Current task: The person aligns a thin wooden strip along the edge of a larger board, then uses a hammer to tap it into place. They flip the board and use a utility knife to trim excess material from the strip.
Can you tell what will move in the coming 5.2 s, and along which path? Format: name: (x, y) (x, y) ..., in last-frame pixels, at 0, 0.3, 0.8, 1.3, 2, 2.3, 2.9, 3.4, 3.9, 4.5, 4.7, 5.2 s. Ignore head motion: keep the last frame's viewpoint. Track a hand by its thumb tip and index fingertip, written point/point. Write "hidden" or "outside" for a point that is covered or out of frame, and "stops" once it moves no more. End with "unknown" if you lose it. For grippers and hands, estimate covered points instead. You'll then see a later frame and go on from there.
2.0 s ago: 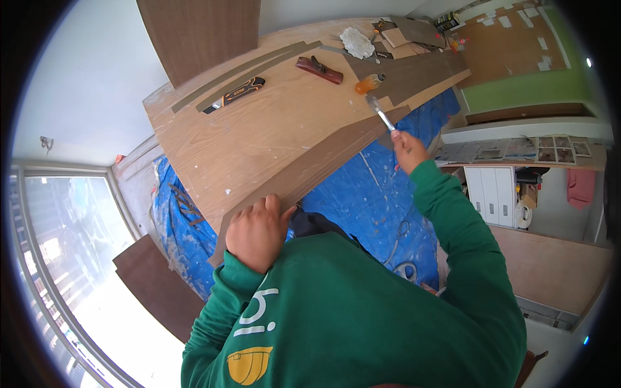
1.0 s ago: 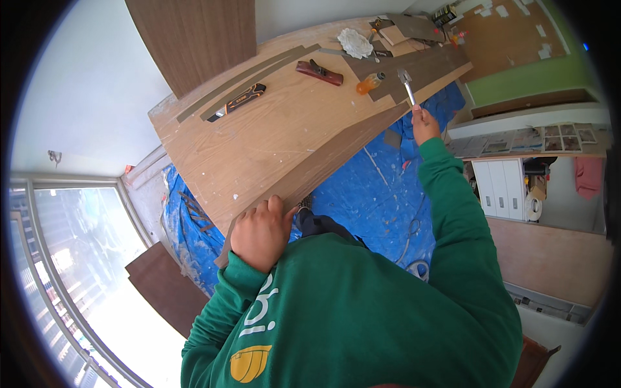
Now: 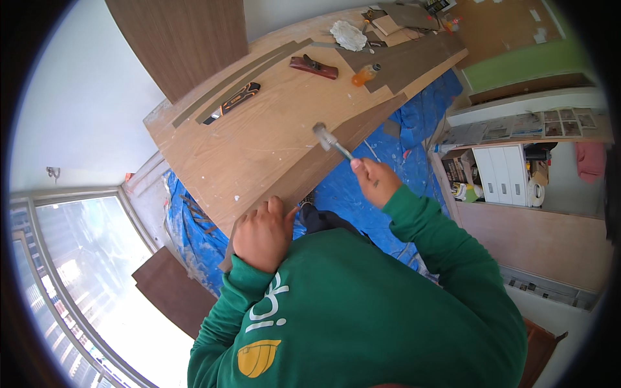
claw hammer: (342, 150) (384, 110) (333, 159) (359, 132) (392, 108) (386, 107) (356, 123) (330, 147) (258, 231) (249, 235) (249, 237) (303, 191)
wood-grain board with white face and edge strip: (310, 169) (308, 168) (309, 168) (313, 165) (324, 166) (307, 174) (293, 188) (290, 187) (298, 186) (298, 188) (297, 187) (284, 201)
left hand: (294, 210)/(274, 212) (296, 211)/(275, 214) (295, 211)/(275, 215) (292, 208)/(272, 212) (278, 215)/(262, 202) (244, 245)/(229, 236) (238, 254)/(214, 227) (250, 228)/(245, 213) (257, 232)/(252, 215) (259, 232)/(254, 214) (260, 233)/(254, 215) (258, 238)/(251, 219)
right hand: (355, 158)/(363, 171) (384, 122)/(391, 140) (344, 170)/(355, 182) (365, 144)/(364, 154) (397, 118)/(396, 135) (390, 120)/(386, 135) (365, 135)/(362, 152) (334, 163)/(341, 170) (261, 249)/(275, 252) (255, 252)/(267, 252) (254, 253)/(269, 252) (299, 210)/(309, 218)

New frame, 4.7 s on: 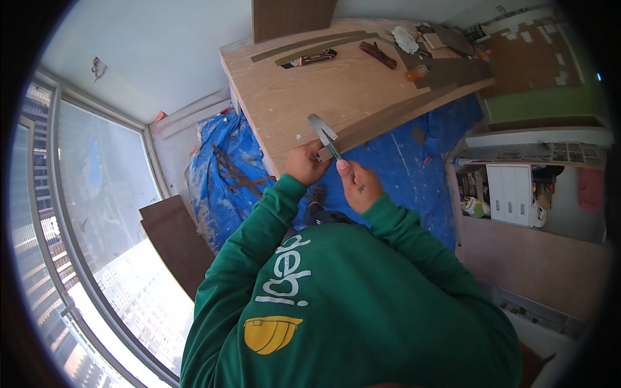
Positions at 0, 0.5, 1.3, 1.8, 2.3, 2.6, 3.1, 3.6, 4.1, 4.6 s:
claw hammer: (332, 149) (384, 124) (424, 104) (345, 156) (393, 114) (344, 143) (399, 123) (445, 92) (420, 118) (364, 159)
wood-grain board with white face and edge strip: (378, 121) (369, 127) (372, 124) (372, 126) (366, 123) (372, 121) (373, 120) (378, 124) (373, 122) (367, 122)
right hand: (338, 161)/(341, 173) (381, 135)/(379, 152) (424, 123)/(418, 137) (358, 170)/(369, 185) (396, 131)/(404, 150) (359, 158)/(371, 174) (404, 136)/(411, 153) (448, 102)/(450, 117) (419, 136)/(417, 145) (372, 170)/(377, 176)

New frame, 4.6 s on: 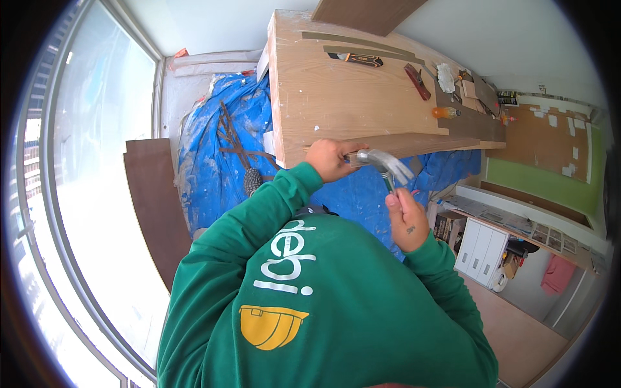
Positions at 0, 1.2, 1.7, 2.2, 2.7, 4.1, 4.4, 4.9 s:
claw hammer: (388, 180) (391, 187) (411, 171) (430, 166) (397, 172) (464, 150) (461, 148) (478, 158)
wood-grain board with white face and edge strip: (398, 145) (407, 146) (398, 150) (401, 148) (412, 147) stops
left hand: (358, 165)/(367, 146) (362, 164)/(368, 144) (358, 165)/(365, 145) (357, 164)/(361, 145) (356, 163)/(363, 144) (352, 159)/(356, 141) (350, 159)/(354, 140) (346, 164)/(348, 147)
right hand: (393, 195)/(392, 200) (389, 200)/(390, 209) (402, 186)/(402, 201) (421, 181)/(416, 191) (397, 193)/(400, 172) (457, 163)/(458, 154) (461, 157)/(463, 151) (472, 165)/(469, 160)

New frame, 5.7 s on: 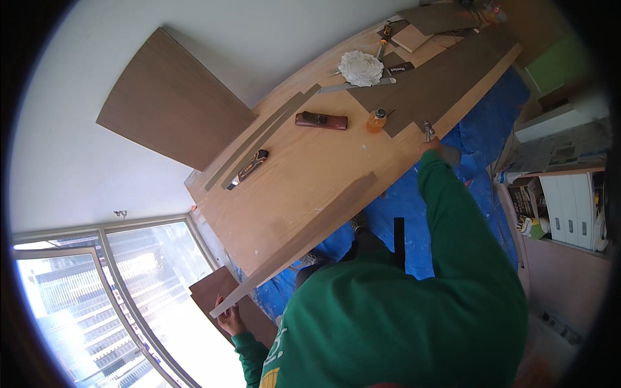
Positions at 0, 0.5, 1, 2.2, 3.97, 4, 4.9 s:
claw hammer: (429, 136) (416, 113) (413, 120) stops
wood-grain board with white face and edge strip: (306, 238) (297, 249) (302, 242) (274, 259) (286, 246) (286, 246) (278, 251)
right hand: (424, 143)/(431, 137) (411, 121)/(420, 111) (372, 124)/(374, 128) (335, 221)/(328, 194) (370, 180)/(362, 167) (370, 180)/(362, 166) (370, 173)/(362, 160)

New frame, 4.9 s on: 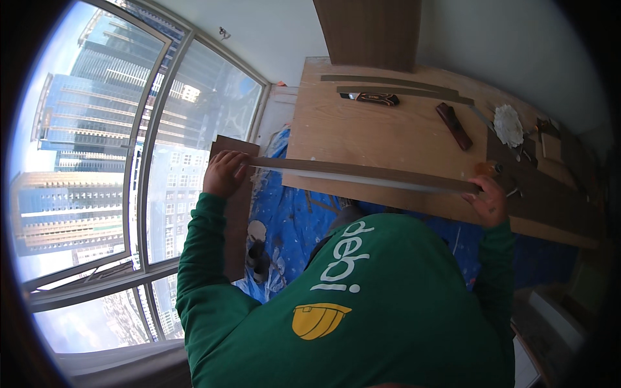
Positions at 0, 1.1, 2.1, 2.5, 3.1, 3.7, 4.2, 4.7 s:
left hand: (244, 167)/(246, 156) (258, 175)/(256, 163) (261, 168)/(258, 156) (262, 167)/(257, 156) (288, 171)/(282, 155) (343, 179)/(334, 164) (343, 173)/(334, 159) (342, 174)/(333, 159)
right hand: (466, 196)/(471, 182) (455, 202)/(455, 185) (438, 190)/(442, 176) (441, 191)/(442, 175) (437, 191)/(439, 175) (441, 192)/(446, 171) (475, 189)/(477, 189) (476, 187)/(478, 189)

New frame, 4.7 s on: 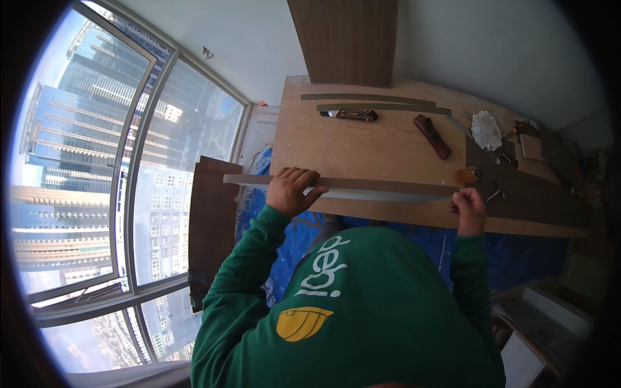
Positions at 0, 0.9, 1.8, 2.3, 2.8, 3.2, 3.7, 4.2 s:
wood-grain board with white face and edge strip: (344, 188) (346, 188) (346, 188) (346, 188) (344, 186) (349, 170) (340, 170) (350, 197)
left hand: (324, 190)/(314, 176) (325, 189)/(315, 174) (325, 191)/(315, 177) (318, 190)/(304, 176) (272, 190)/(265, 179) (274, 176)/(274, 170) (253, 167)/(259, 173) (267, 186)/(272, 193)
right hand: (456, 193)/(458, 195) (456, 190)/(457, 198) (456, 190)/(458, 197) (430, 200)/(437, 183) (432, 197)/(436, 185) (422, 177)/(427, 173) (426, 152)/(437, 158) (430, 182)/(439, 193)

